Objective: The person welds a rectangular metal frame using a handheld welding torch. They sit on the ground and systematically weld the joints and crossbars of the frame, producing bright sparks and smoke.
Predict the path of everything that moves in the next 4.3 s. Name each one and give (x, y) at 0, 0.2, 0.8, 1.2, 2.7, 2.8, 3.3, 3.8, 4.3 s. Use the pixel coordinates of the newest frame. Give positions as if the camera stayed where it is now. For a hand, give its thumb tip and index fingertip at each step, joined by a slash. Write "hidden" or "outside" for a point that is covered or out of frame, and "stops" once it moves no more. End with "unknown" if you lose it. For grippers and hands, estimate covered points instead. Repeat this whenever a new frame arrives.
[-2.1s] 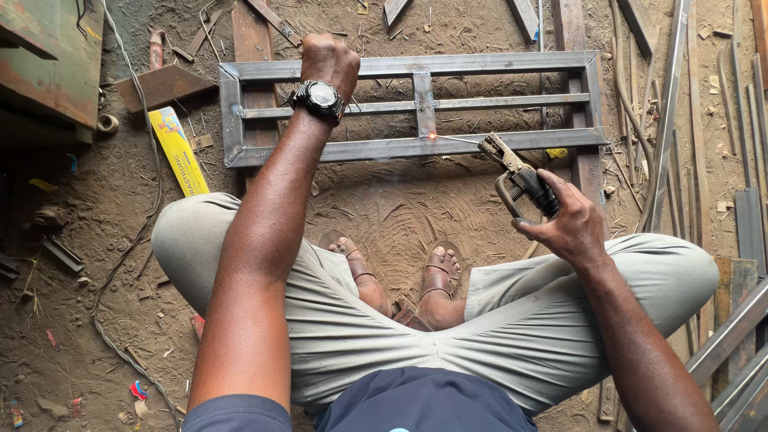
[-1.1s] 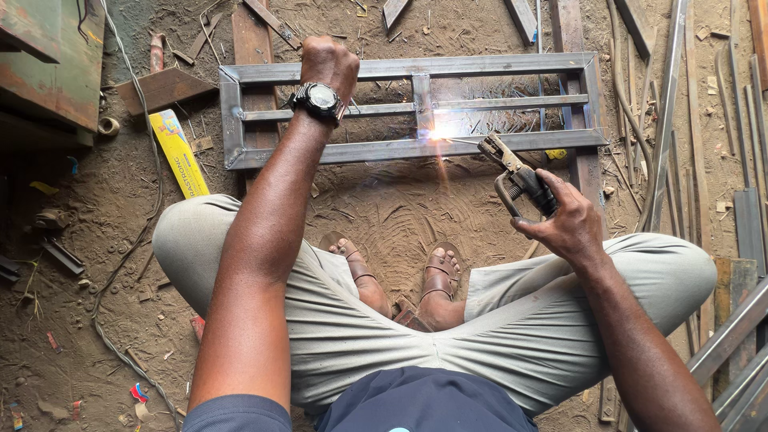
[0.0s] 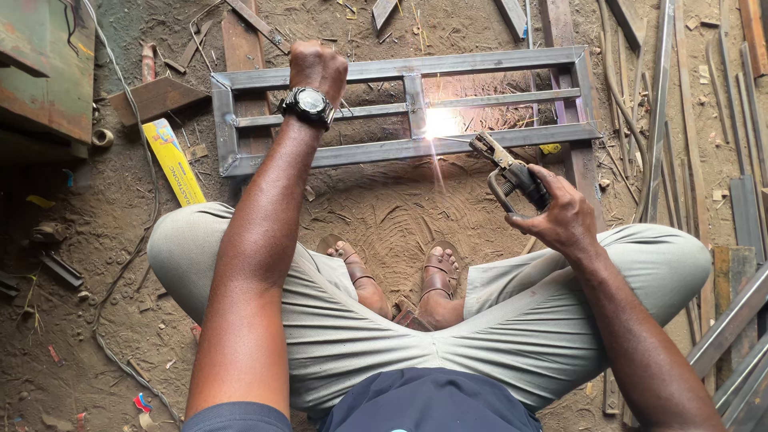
welding electrode holder: (515, 173) (538, 152) (650, 91) hidden (632, 142) (629, 142) (635, 143) (635, 141) (646, 155)
thin spare welding rod: (347, 107) (346, 107) hidden hidden (294, 85) (297, 85) (378, 89) (458, 94) hidden
left hand: (332, 64)/(321, 72) (333, 59)/(327, 73) (349, 45)/(347, 53) (337, 50)/(332, 50) (272, 41)/(257, 47) (277, 36)/(259, 44) outside/(406, 15) (469, 39)/(453, 49) (470, 45)/(459, 51)
right hand: (509, 220)/(533, 167) (519, 200)/(563, 151) (621, 161)/(700, 91) unknown

